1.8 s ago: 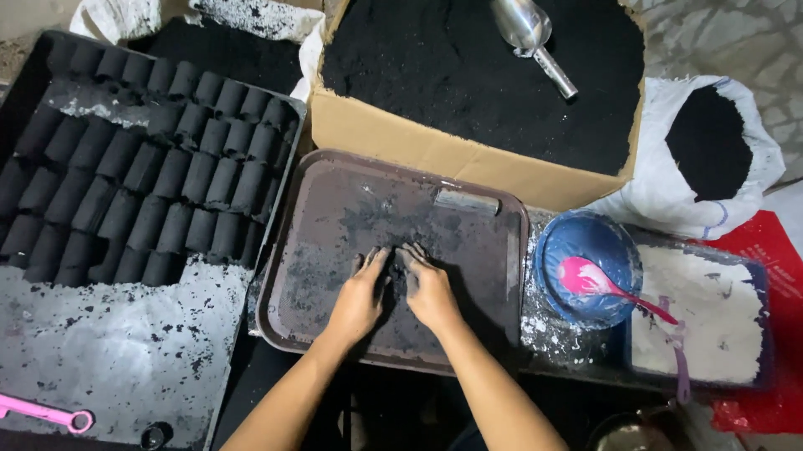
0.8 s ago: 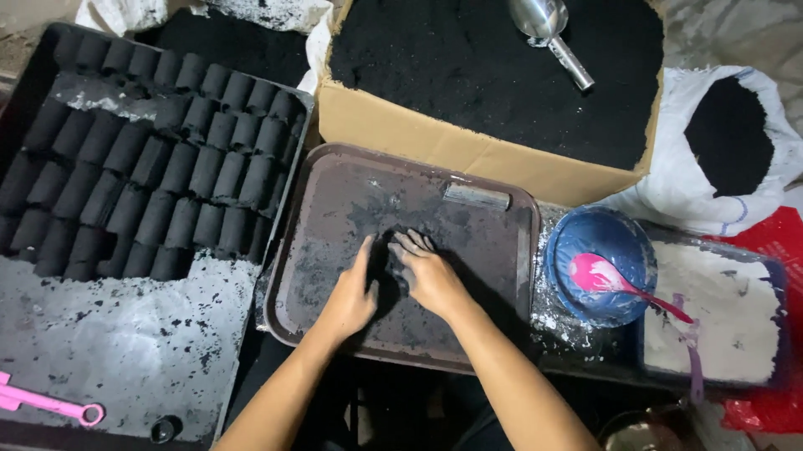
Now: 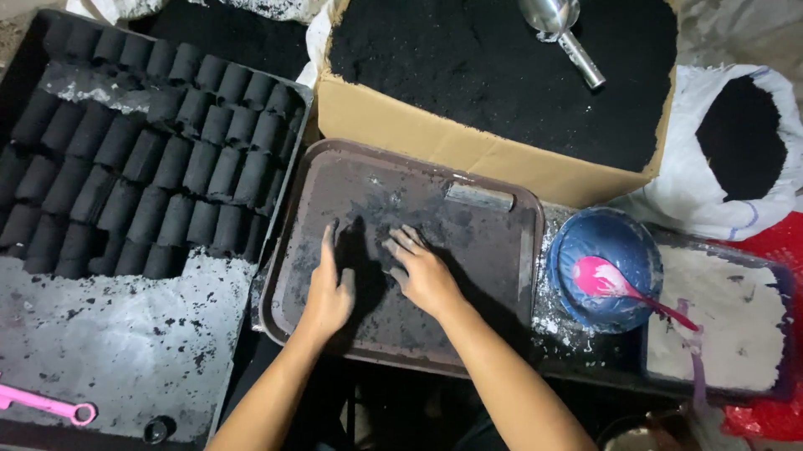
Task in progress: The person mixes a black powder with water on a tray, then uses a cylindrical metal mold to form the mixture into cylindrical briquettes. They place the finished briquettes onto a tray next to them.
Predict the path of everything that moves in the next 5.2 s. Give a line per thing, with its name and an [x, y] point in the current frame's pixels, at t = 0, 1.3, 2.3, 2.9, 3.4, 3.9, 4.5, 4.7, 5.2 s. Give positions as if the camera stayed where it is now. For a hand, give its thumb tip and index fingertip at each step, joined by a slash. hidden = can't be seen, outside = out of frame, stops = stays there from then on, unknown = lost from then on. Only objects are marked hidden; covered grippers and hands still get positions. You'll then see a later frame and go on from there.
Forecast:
clump of damp black powder mixture: [380, 251] [393, 251] [402, 255] stops
left hand: [346, 279]/[336, 232] [358, 274]/[361, 230] [371, 259]/[364, 219] [357, 310]/[356, 245] [364, 290]/[346, 242] [370, 253]/[352, 215] [292, 262]/[301, 217] [248, 222]/[278, 170] [202, 223]/[235, 153]
right hand: [391, 272]/[386, 246] [419, 261]/[411, 237] [428, 239]/[436, 214] [422, 312]/[426, 254] [440, 281]/[456, 257] [431, 235]/[443, 219] [388, 355]/[384, 306] [343, 320]/[341, 277] [294, 333]/[289, 285]

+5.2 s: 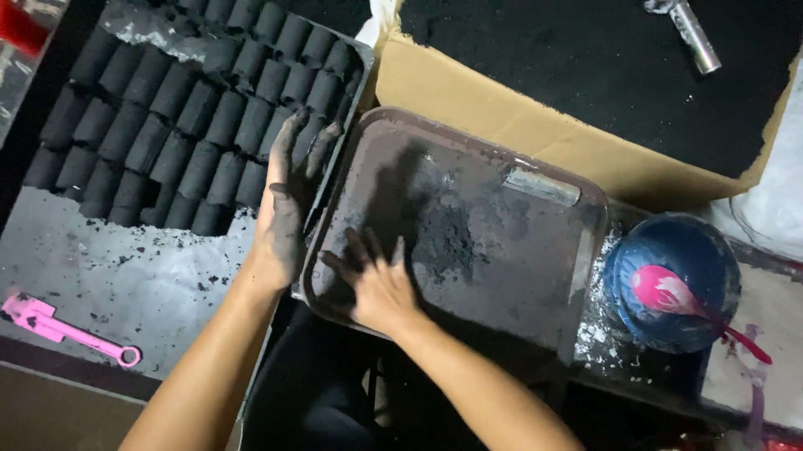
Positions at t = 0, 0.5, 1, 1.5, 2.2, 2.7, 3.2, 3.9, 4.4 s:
left hand: [263, 196]/[297, 117] [176, 210]/[212, 120] [159, 223]/[187, 133] [226, 238]/[231, 168] [296, 273]/[272, 237] [348, 275]/[327, 235] [428, 255]/[398, 209] [456, 216]/[449, 182] [440, 281]/[406, 236]
right hand: [332, 310]/[330, 260] [322, 308]/[324, 246] [342, 258]/[378, 209] [383, 219]/[408, 182] [344, 246]/[365, 173] [420, 203]/[435, 170] [494, 303]/[492, 282] [493, 265]/[509, 251] [477, 317]/[505, 301]

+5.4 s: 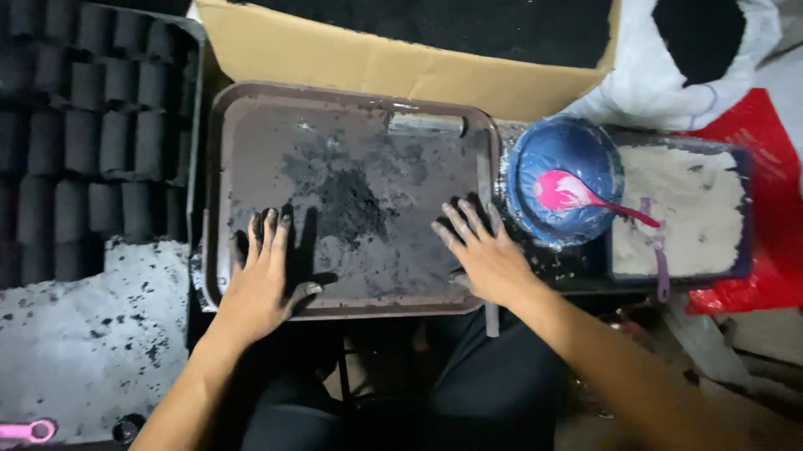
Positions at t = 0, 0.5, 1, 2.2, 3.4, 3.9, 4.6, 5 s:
left hand: [319, 289]/[285, 227] [470, 321]/[467, 275] [470, 338]/[475, 303] [294, 295]/[292, 245] [274, 297]/[277, 252] [272, 291]/[276, 245] [272, 296]/[275, 246] [268, 294]/[268, 240]
right hand: [462, 278]/[439, 230] [483, 228]/[469, 207] [476, 236]/[456, 224] [461, 306]/[449, 292] [482, 319]/[457, 305] [474, 307]/[443, 305] [432, 308]/[408, 293] [383, 331]/[365, 304]

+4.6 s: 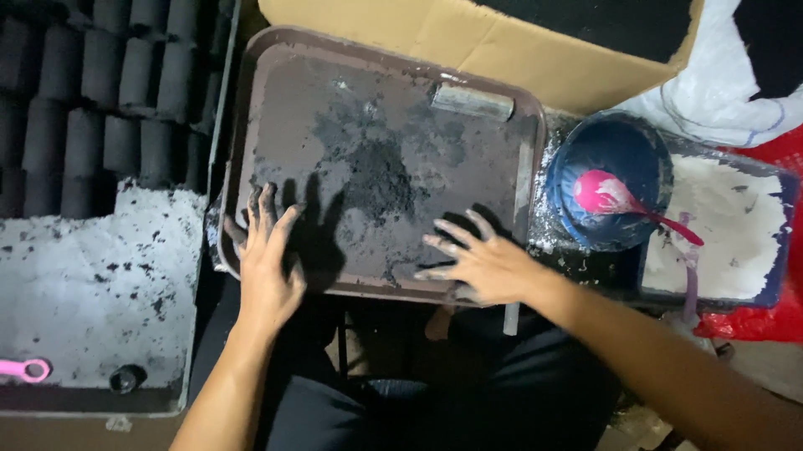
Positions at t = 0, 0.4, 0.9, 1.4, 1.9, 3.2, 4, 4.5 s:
left hand: [289, 262]/[300, 210] [286, 260]/[293, 202] [250, 252]/[250, 204] [239, 248]/[236, 205] [242, 258]/[240, 208] [286, 249]/[282, 191] [358, 217]/[356, 151] [364, 198]/[374, 164]
right hand: [454, 295]/[430, 276] [402, 313]/[385, 282] [364, 314]/[354, 281] [333, 286]/[319, 258] [409, 278]/[385, 252] [418, 295]/[401, 262] [393, 205]/[412, 187] [390, 196]/[382, 181]

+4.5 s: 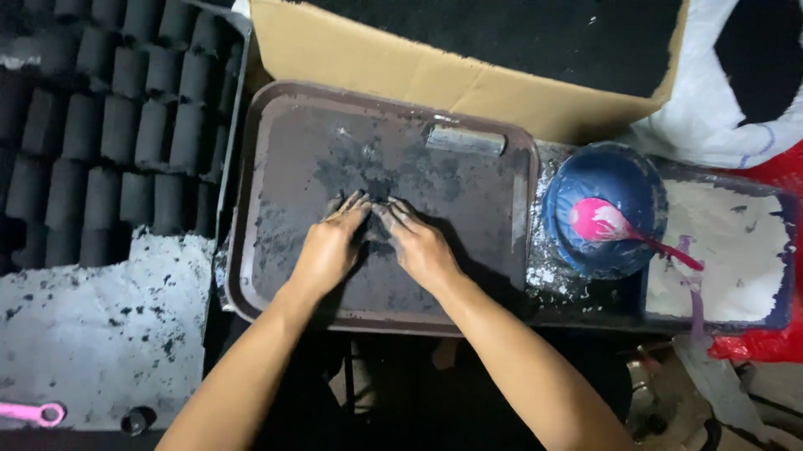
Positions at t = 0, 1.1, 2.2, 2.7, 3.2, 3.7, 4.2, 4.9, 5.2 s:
clump of damp black powder mixture: [375, 225] [383, 216] [362, 214] [368, 217] [379, 216] [354, 205] [368, 206] stops
left hand: [365, 237]/[374, 205] [350, 243]/[341, 196] [325, 247]/[313, 199] [351, 262]/[343, 208] [368, 197]/[372, 170] [334, 191]/[335, 162] [339, 210]/[336, 176] [370, 247]/[338, 195] [371, 247]/[353, 201]
right hand: [390, 234]/[382, 221] [390, 231]/[398, 217] [375, 231]/[364, 208] [387, 227]/[366, 206] [377, 237]/[396, 209] [359, 194]/[356, 174] [380, 206]/[378, 181] [379, 259]/[370, 204] [373, 266]/[367, 216]

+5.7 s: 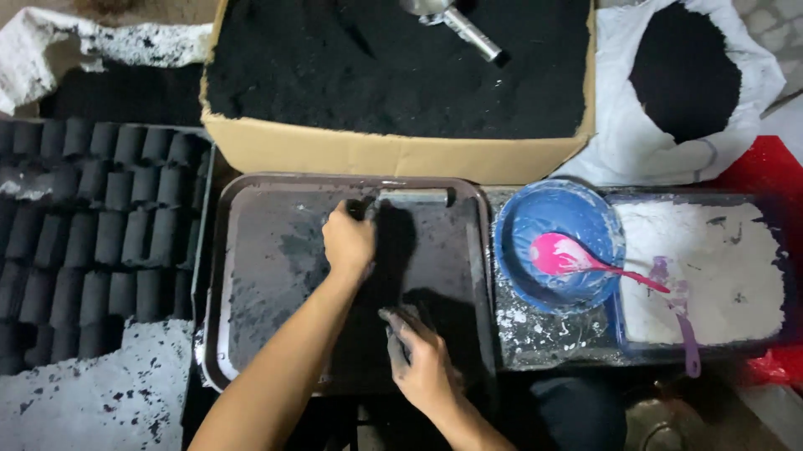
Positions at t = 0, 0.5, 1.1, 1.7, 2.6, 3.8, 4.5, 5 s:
cylindrical metal mold: [413, 197] [402, 208] [351, 267] [356, 261] [356, 256] [359, 258] [365, 264] [351, 294]
left hand: [366, 213]/[362, 212] [356, 210]/[353, 213] [314, 271]/[330, 294] [315, 281]/[324, 299] [300, 309]/[322, 286] [304, 293]/[319, 286] [327, 285]/[335, 288] [316, 301]/[291, 262]
right hand: [392, 327]/[379, 309] [406, 310]/[401, 294] [348, 259]/[372, 243] [360, 273]/[364, 264] [368, 252]/[374, 249] [367, 271]/[367, 251] [360, 279]/[358, 262] [338, 299]/[337, 269]

